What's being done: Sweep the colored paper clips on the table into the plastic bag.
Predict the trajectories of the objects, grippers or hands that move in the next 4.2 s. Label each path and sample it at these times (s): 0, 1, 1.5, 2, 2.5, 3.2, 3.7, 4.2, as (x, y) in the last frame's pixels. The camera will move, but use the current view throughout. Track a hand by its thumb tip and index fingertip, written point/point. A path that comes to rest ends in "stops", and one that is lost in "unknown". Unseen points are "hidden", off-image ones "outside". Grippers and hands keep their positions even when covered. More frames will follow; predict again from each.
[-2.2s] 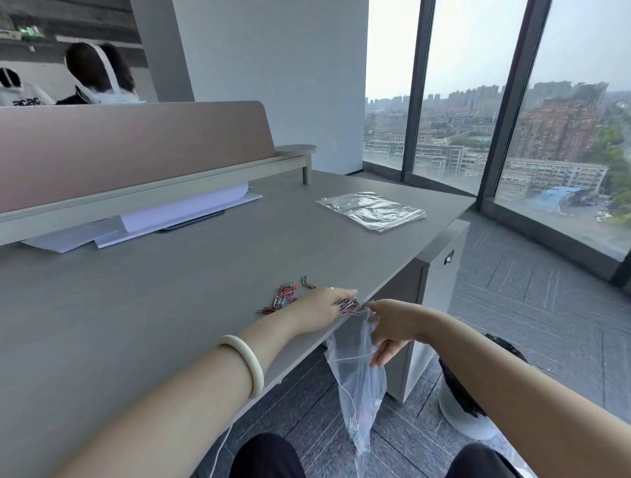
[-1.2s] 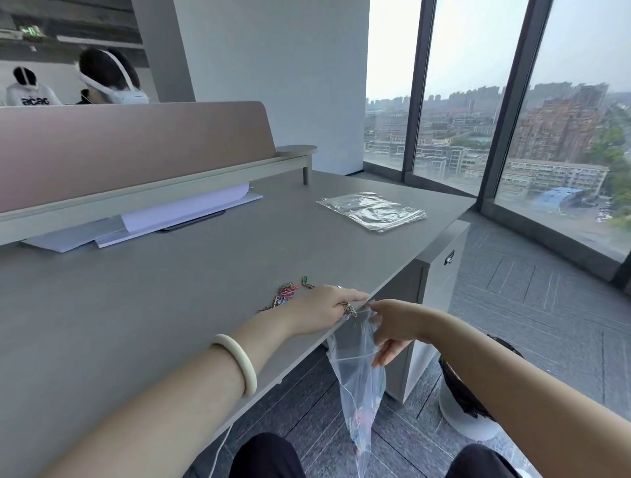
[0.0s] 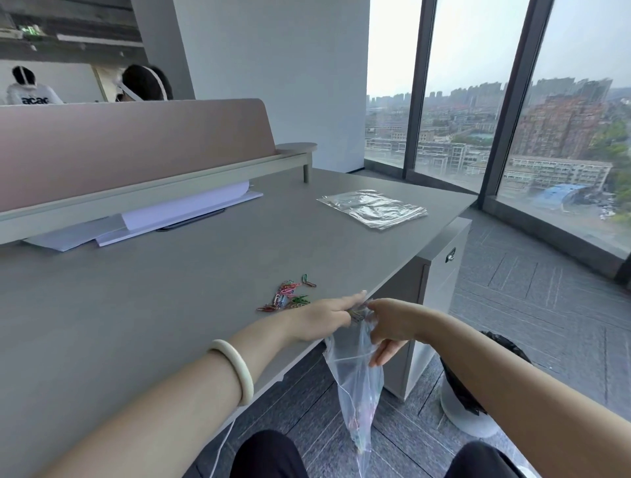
colored paper clips: (292, 298) (333, 297) (353, 294) (322, 305) (338, 303) (342, 315) (331, 308) (342, 316)
left hand: (344, 320)/(366, 294) (341, 279)/(349, 285) (346, 294)/(367, 289) (318, 287)/(344, 274) (353, 309)/(337, 272) (356, 340)/(365, 297) (327, 315)/(320, 286) (340, 299)/(348, 283)
right hand: (371, 331)/(368, 319) (372, 333)/(367, 319) (373, 329)/(375, 313) (377, 337)/(370, 309) (368, 337)/(367, 328) (368, 336)/(361, 318) (366, 340)/(361, 327) (367, 341)/(356, 326)

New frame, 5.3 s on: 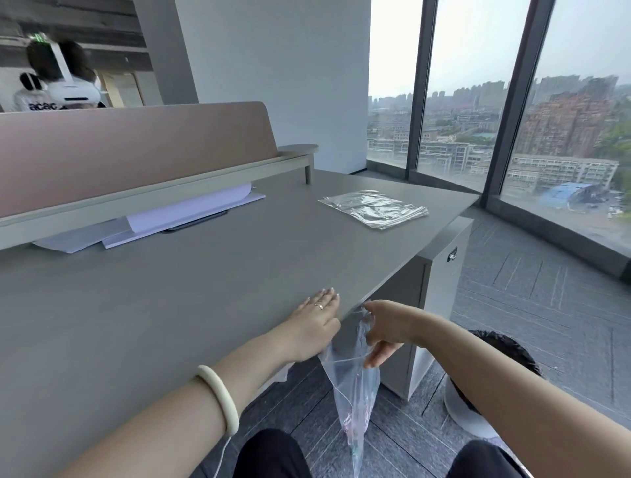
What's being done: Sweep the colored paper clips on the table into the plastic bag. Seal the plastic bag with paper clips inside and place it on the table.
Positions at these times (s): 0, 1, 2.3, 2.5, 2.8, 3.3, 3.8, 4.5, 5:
colored paper clips: (355, 429) (418, 461) (265, 246) (261, 245) (257, 246) (252, 248) (255, 251) (263, 257) (267, 255)
clear zip bag with red seal: (353, 380) (405, 394) (265, 206) (263, 208) stops
left hand: (334, 314)/(337, 290) (385, 326)/(372, 330) (203, 142)/(200, 138) (203, 142)/(201, 135) (199, 142)/(198, 135) (215, 137)/(213, 137) (214, 135)/(218, 141) (217, 137)/(219, 141) (196, 135)/(204, 140)
right hand: (368, 344)/(360, 334) (460, 315)/(474, 338) (275, 131)/(275, 115) (204, 143)/(211, 134) (202, 137)/(204, 141) (220, 127)/(217, 134) (245, 129)/(245, 135) (277, 127)/(282, 137) (280, 135)/(281, 139)

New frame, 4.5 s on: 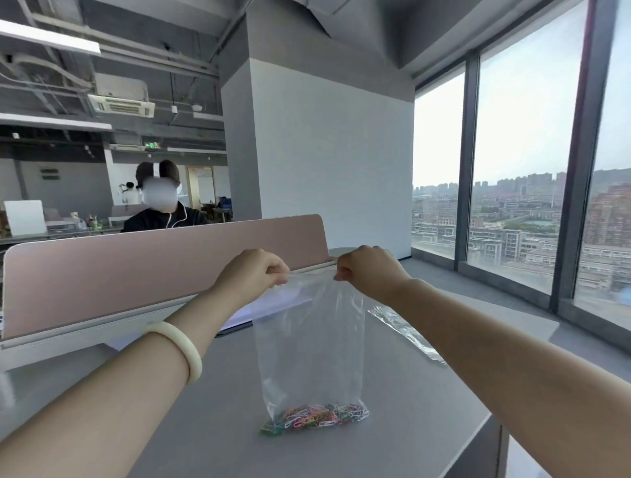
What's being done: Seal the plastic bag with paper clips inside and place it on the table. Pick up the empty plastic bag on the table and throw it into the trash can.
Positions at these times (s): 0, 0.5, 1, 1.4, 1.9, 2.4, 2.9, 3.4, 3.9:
clear zip bag with red seal: (311, 345) (314, 345) (316, 347) (319, 349) (320, 351) (318, 359) (297, 347) hidden hidden
empty clear plastic bag: (406, 330) (406, 330) (406, 330) (406, 330) (406, 330) (406, 330) (406, 330) (466, 290) (504, 275)
left hand: (282, 278)/(283, 282) (263, 274)/(269, 279) (322, 278)/(318, 283) (325, 277)/(323, 283) (300, 280)/(302, 286) (279, 313)/(281, 285) (439, 332)/(424, 315) (417, 316)/(393, 310) (428, 318)/(413, 306)
right hand: (340, 270)/(344, 276) (342, 278)/(344, 282) (356, 277)/(351, 282) (328, 272)/(332, 277) (367, 274)/(361, 283) (354, 292)/(354, 280) (463, 335)/(465, 331) (455, 328)/(464, 319) (480, 308)/(482, 308)

